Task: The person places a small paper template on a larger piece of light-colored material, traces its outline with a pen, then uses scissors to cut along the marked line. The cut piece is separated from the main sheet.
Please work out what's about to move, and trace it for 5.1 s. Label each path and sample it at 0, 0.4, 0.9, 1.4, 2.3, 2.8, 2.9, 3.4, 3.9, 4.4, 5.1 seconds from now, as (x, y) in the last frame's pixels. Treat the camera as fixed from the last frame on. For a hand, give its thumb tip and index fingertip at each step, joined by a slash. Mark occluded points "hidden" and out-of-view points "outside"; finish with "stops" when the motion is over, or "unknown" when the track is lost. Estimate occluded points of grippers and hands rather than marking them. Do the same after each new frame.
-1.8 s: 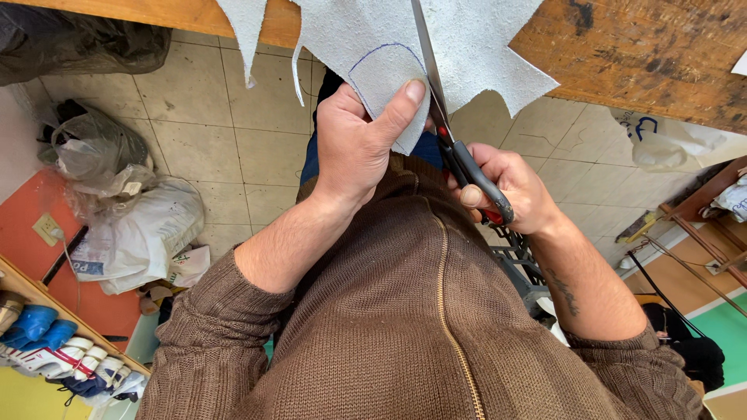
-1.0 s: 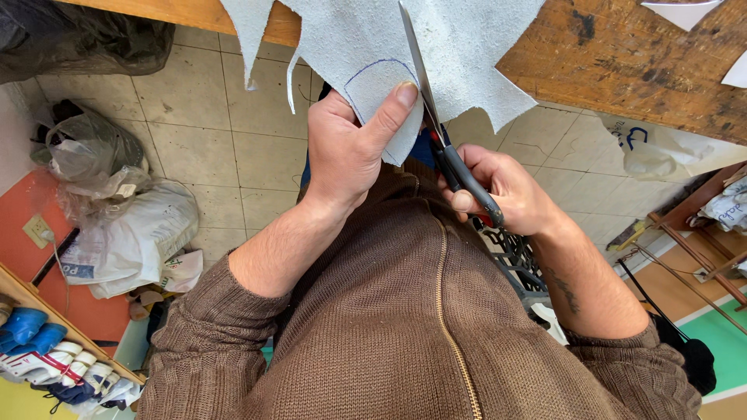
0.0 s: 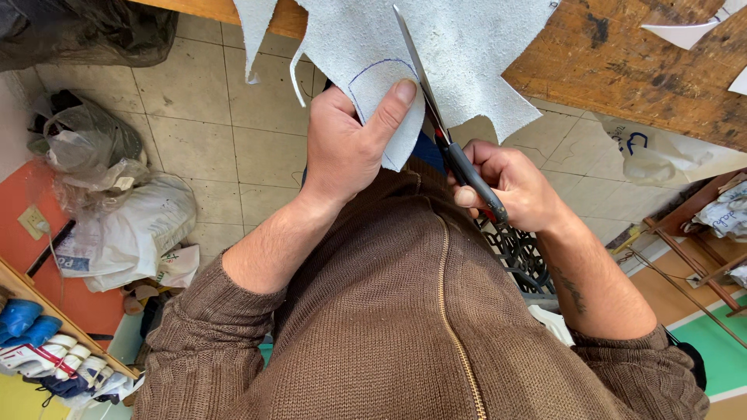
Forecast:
black and red scissors: (442, 135) (437, 131) (442, 132) (440, 130) (442, 128) (439, 122) (440, 121) (436, 120) (441, 116) (441, 116) (441, 109)
large pale leather sheet: (409, 29) (410, 27) (411, 27) (411, 28) (409, 19) (414, 14) (412, 15) (406, 10) (421, 15) (423, 27) (428, 23)
small rounded pale leather piece: (388, 105) (386, 107) (390, 110) (387, 107) (386, 107) (381, 102) (379, 102) (369, 102) (377, 95) (369, 98) (367, 102)
left hand: (407, 88)/(397, 119) (409, 91)/(399, 121) (413, 93)/(401, 122) (409, 90)/(401, 113) (410, 94)/(407, 112) (405, 90)/(403, 98) (402, 89)/(401, 99) (391, 78)/(360, 128) (399, 76)/(380, 111) (392, 78)/(398, 78) (399, 77)/(385, 91)
right hand: (456, 197)/(458, 184) (457, 199)/(449, 182) (456, 202)/(447, 183) (458, 199)/(449, 183) (465, 199)/(448, 179) (462, 191)/(457, 175) (458, 192)/(458, 173) (454, 196)/(453, 171) (464, 192)/(453, 165) (470, 196)/(464, 164) (474, 195)/(455, 160)

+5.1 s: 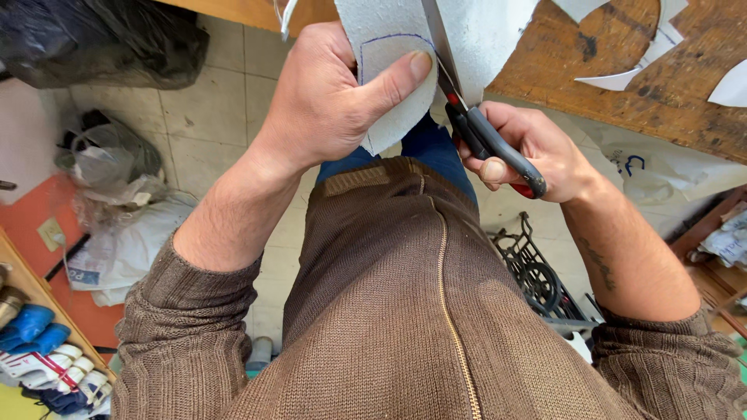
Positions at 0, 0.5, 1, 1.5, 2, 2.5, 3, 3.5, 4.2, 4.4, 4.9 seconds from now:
black and red scissors: (455, 102) (481, 97) (592, 83) (724, 67) outside outside outside outside outside outside outside
large pale leather sheet: (449, 18) outside outside outside outside hidden hidden hidden outside outside outside
small rounded pale leather piece: (397, 84) (436, 78) (617, 29) outside outside outside outside outside outside outside outside
left hand: (426, 60)/(411, 77) (481, 53)/(456, 58) outside/(627, 7) outside outside outside outside outside outside outside outside
right hand: (486, 173)/(466, 151) (508, 181)/(483, 151) (598, 183)/(561, 157) outside/(658, 149) (689, 109)/(616, 93) (630, 89)/(558, 73) (632, 73)/(558, 52) (599, 58)/(570, 44) (590, 68)/(554, 45) (570, 70)/(545, 46) (570, 60)/(557, 42)

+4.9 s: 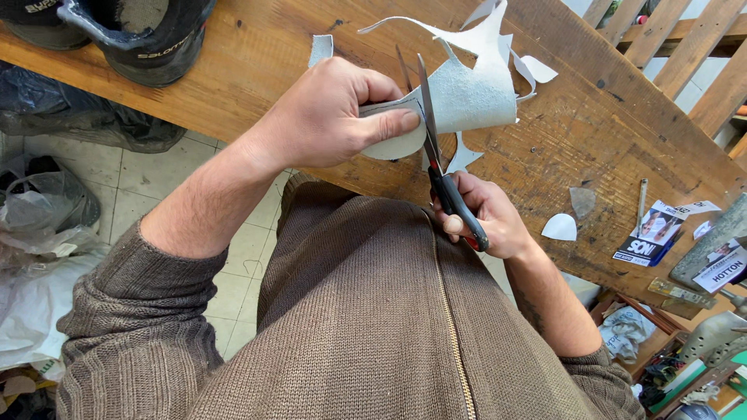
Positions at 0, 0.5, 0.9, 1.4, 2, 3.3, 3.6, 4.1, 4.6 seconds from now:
black and red scissors: (435, 166) (433, 168) (433, 168) (433, 167) (432, 167) (430, 163) (429, 159) (429, 155) (425, 148)
large pale leather sheet: (473, 93) (475, 102) (474, 106) (471, 101) (475, 110) (470, 106) (476, 104) (476, 100) (441, 57)
small rounded pale leather piece: (393, 129) (396, 140) (396, 139) (394, 135) (395, 146) (393, 148) (394, 149) (395, 145) (393, 139)
left hand: (417, 119)/(390, 137) (418, 130)/(397, 143) (420, 130)/(382, 140) (414, 125)/(388, 134) (418, 131)/(381, 144) (413, 120)/(366, 135) (415, 126)/(402, 141) (416, 118)/(404, 132) (409, 117)/(393, 135)
right hand: (445, 224)/(444, 209) (442, 226)/(438, 208) (443, 228)/(441, 212) (441, 225)/(444, 212) (445, 229)/(439, 207) (437, 223)/(443, 205) (437, 221)/(441, 197) (438, 217)/(445, 198) (431, 201)/(442, 196)

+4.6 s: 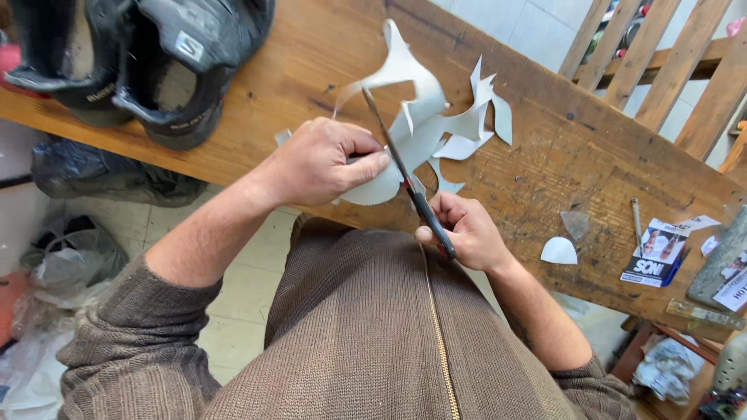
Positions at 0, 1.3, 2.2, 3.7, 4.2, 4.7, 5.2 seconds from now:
black and red scissors: (410, 184) (531, 179) (594, 227) (529, 259) (529, 260) (529, 265) (526, 267)
large pale leather sheet: (420, 107) (406, 251) stops
small rounded pale leather piece: (373, 178) (450, 215) (534, 266) (520, 235) (520, 235) (517, 237) (516, 241)
left hand: (385, 160)/(374, 175) (456, 223)/(453, 213) (554, 288)/(541, 276) (536, 253)/(524, 245) (537, 253)/(525, 241) (535, 255)/(520, 244) (533, 260)/(517, 252)
right hand: (419, 230)/(430, 226) (475, 228)/(481, 212) (543, 276)/(552, 254) (540, 306)/(534, 283) (537, 306)/(534, 284) (541, 309)/(534, 290) (540, 312)/(528, 291)

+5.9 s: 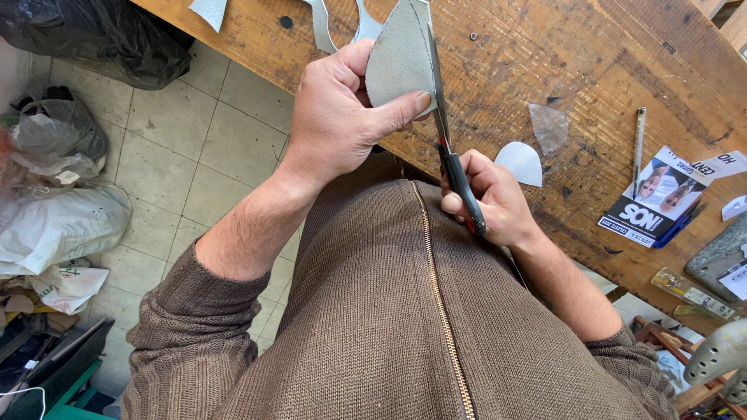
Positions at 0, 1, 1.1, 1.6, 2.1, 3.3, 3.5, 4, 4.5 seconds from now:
black and red scissors: (444, 140) (442, 143) (442, 143) (440, 143) (440, 146) (434, 154) (434, 154) (431, 157) (429, 158)
small rounded pale leather piece: (402, 61) (403, 74) (403, 74) (398, 79) (404, 87) (403, 103) (404, 103) (410, 117) (411, 120)
left hand: (427, 99)/(408, 81) (428, 104)/(408, 95) (427, 105)/(404, 99) (420, 94)/(411, 89) (426, 102)/(405, 115) (424, 120)/(409, 121) (422, 121)/(408, 125) (421, 112)/(402, 123) (418, 115)/(408, 119)
right hand: (443, 202)/(453, 187) (441, 204)/(448, 184) (441, 205)/(448, 185) (438, 205)/(451, 189) (440, 208)/(450, 191) (437, 215)/(447, 199) (436, 215)/(446, 197) (436, 220)/(444, 200) (434, 217)/(443, 204)

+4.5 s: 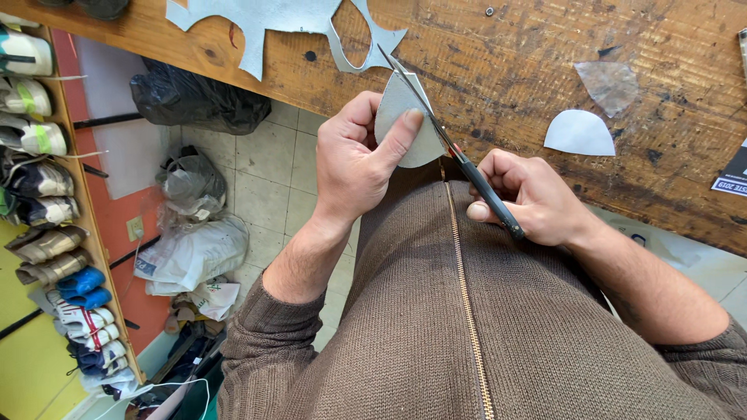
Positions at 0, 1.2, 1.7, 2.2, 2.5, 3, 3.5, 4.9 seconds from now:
black and red scissors: (454, 150) (457, 150) (457, 150) (459, 147) (457, 146) (454, 141) (449, 130) (440, 113)
small rounded pale leather piece: (409, 121) (413, 129) (420, 134) (424, 133) (426, 133) (429, 130) (427, 125) (417, 106)
left hand: (413, 115)/(406, 121) (408, 109)/(410, 114) (415, 114)/(418, 121) (421, 112)/(421, 118) (421, 109)/(416, 123) (420, 104)/(422, 111) (420, 99)/(422, 108) (413, 70)/(413, 87)
right hand: (467, 210)/(479, 194) (471, 209)/(484, 196) (469, 208)/(480, 191) (476, 205)/(488, 191) (472, 209)/(486, 188) (471, 200)/(483, 186) (461, 191)/(473, 174) (450, 172)/(463, 160)

